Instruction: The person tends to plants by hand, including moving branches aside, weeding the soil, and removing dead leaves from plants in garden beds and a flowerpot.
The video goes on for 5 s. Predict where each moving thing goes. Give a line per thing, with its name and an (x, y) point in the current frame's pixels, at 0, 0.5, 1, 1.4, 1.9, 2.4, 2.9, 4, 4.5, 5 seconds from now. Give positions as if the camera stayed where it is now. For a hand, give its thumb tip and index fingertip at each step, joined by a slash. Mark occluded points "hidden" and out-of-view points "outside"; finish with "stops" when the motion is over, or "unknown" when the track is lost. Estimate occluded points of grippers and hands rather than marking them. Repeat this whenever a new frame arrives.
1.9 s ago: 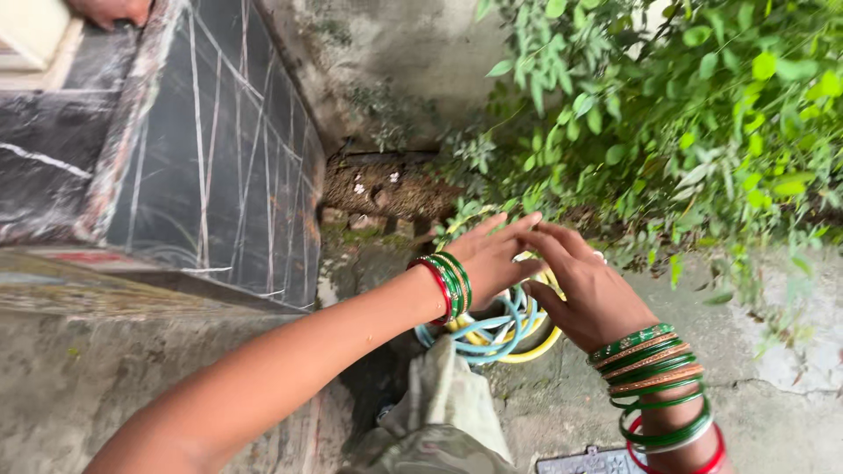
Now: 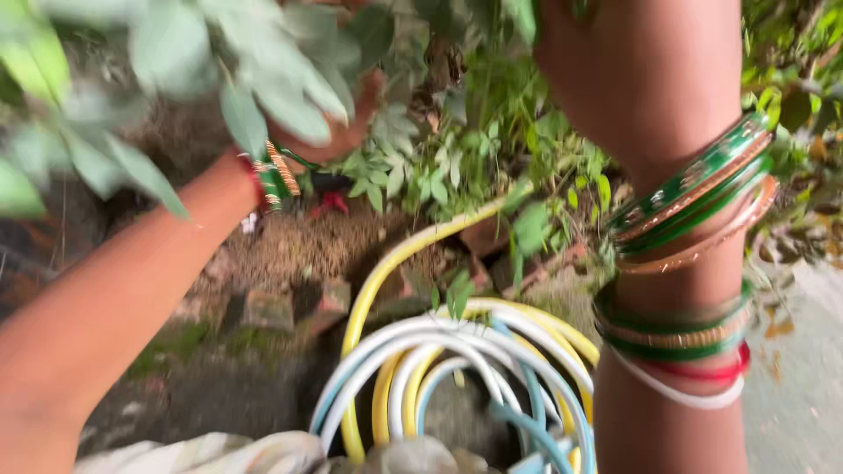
left hand: (376, 113)/(385, 86) (529, 299)/(575, 297) (609, 110)/(683, 104) (566, 141)/(604, 118) (566, 187)/(570, 170) (478, 194)/(482, 162) (569, 177)/(574, 150) (622, 124)/(667, 59) (493, 20)/outside (490, 68)/(472, 26)

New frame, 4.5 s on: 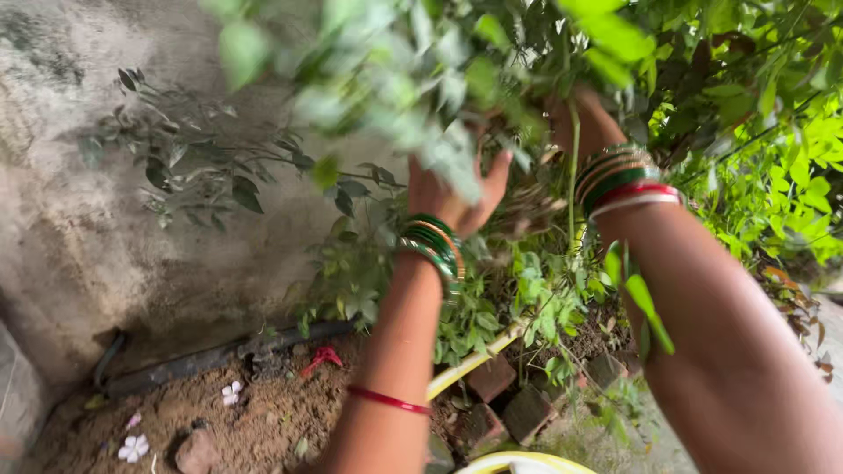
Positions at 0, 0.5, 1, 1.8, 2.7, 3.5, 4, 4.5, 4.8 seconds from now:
left hand: (514, 179)/(501, 125) (494, 208)/(473, 175) (519, 221)/(508, 195) (600, 309)/(585, 269) (542, 305)/(531, 265) (594, 337)/(585, 310) (583, 197)/(607, 169) (532, 185)/(556, 171) (521, 198)/(550, 172)
right hand: (551, 81)/(533, 91) (558, 78)/(554, 83) (544, 149)/(536, 145) (655, 233)/(640, 224) (583, 287)/(562, 290) (512, 247)/(501, 244) (469, 252)/(462, 252) (501, 272)/(492, 277) (564, 297)/(549, 281)

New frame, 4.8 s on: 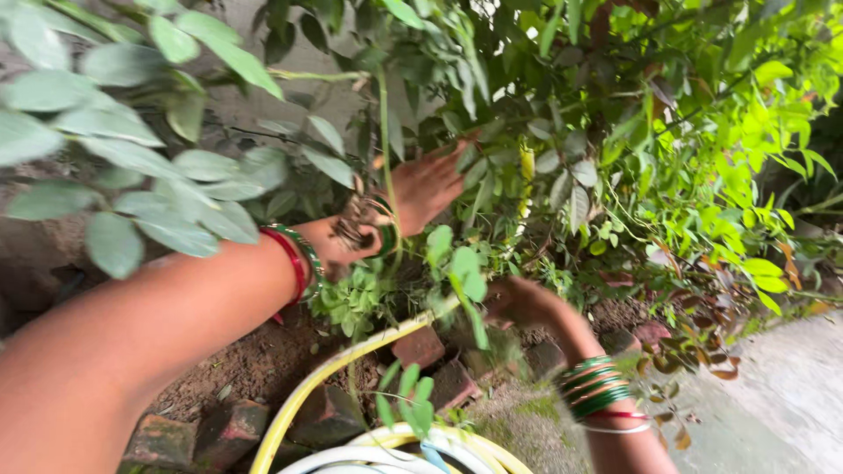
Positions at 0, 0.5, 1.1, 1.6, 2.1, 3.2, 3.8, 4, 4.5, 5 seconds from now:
coiled yellow, white and blue garden hose: (402, 456) (402, 456) (402, 456) (402, 456) (402, 456) (402, 456) (402, 456) (402, 456) (402, 456) outside
left hand: (436, 197)/(469, 171) (447, 196)/(481, 168) (485, 208)/(510, 163) (500, 217)/(518, 167) (457, 203)/(454, 168) (387, 209)/(392, 155) (402, 222)/(401, 157) (428, 239)/(417, 173) (357, 394)/(369, 344) outside
right hand: (488, 310)/(478, 291) (658, 195)/(649, 207) (644, 126)/(735, 119) (621, 90)/(675, 53) (528, 107)/(623, 46) (453, 159)/(528, 71) (536, 217)/(612, 145) (501, 262)/(538, 217) (340, 408)/(338, 390) outside

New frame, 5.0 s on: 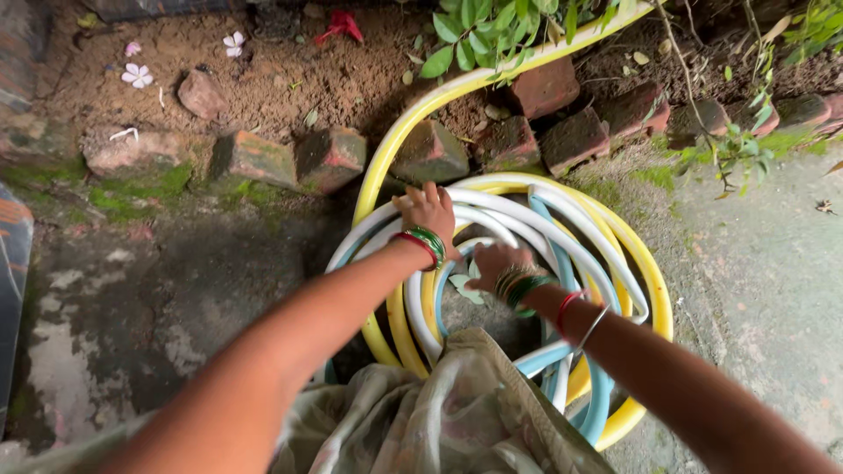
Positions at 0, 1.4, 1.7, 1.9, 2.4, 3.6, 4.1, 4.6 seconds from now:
coiled yellow, white and blue garden hose: (498, 309) (484, 306) (478, 305) (474, 307) (494, 305) (184, 150) (255, 180) outside
small sprig of dark green leaves: (466, 283) (610, 88) stops
left hand: (453, 259)/(435, 194) (443, 254)/(425, 200) (439, 254)/(425, 201) (436, 250)/(419, 202) (430, 248)/(411, 196) (152, 29)/outside (223, 37)/outside (442, 204)/(456, 190)
right hand: (473, 290)/(486, 265) (480, 263)/(483, 265) (500, 233)/(508, 228) (554, 155)/(573, 144) (430, 275)/(435, 276) outside (187, 145)/(185, 142) (510, 195)/(507, 186)

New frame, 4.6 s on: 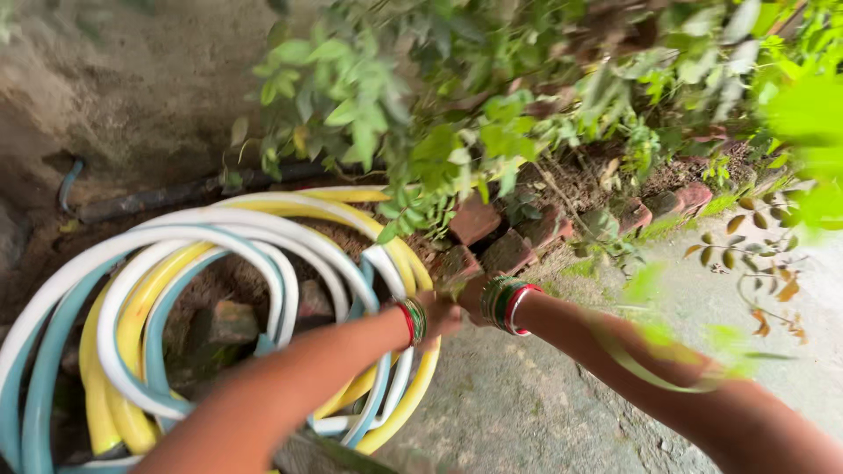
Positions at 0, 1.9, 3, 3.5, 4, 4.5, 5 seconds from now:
left hand: (429, 346)/(438, 329) (557, 137)/(574, 111) (514, 163)/(548, 142) (518, 160)/(547, 136) (510, 166)/(537, 141) (513, 169)/(539, 149) (526, 170)/(544, 147)
right hand: (486, 323)/(482, 315) (564, 202)/(575, 170) (452, 223)/(497, 185) (406, 206)/(413, 183) (450, 220)/(462, 205) (423, 259)/(457, 236) (466, 220)/(465, 212)

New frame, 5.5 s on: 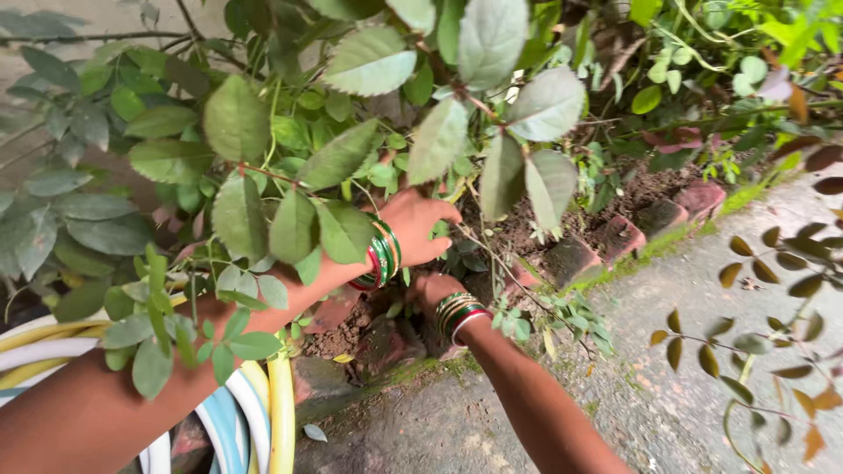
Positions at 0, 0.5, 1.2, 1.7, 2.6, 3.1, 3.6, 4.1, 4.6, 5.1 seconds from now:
handful of green weeds: hidden hidden hidden (493, 228) (545, 160) (577, 117) (690, 239) (739, 170) (680, 134) (767, 88)
rose branch with reddish-brown leaves: (771, 290) (771, 290) (771, 290) (771, 290) (771, 290) (771, 290) (771, 290) outside outside outside
left hand: (442, 243)/(452, 224) (436, 294)/(446, 263) (389, 282)/(405, 297) (444, 270)/(469, 275) (509, 167)/(530, 153) (564, 121)/(581, 113) (668, 193)/(686, 205) (739, 160)/(745, 170) (670, 81)/(692, 103) (725, 74)/(763, 92)
right hand: (417, 300)/(410, 297) (349, 329)/(342, 321) (419, 295)/(422, 282) (451, 282)/(455, 272) (559, 175)/(571, 164) (702, 79)/(687, 47) outside outside outside outside

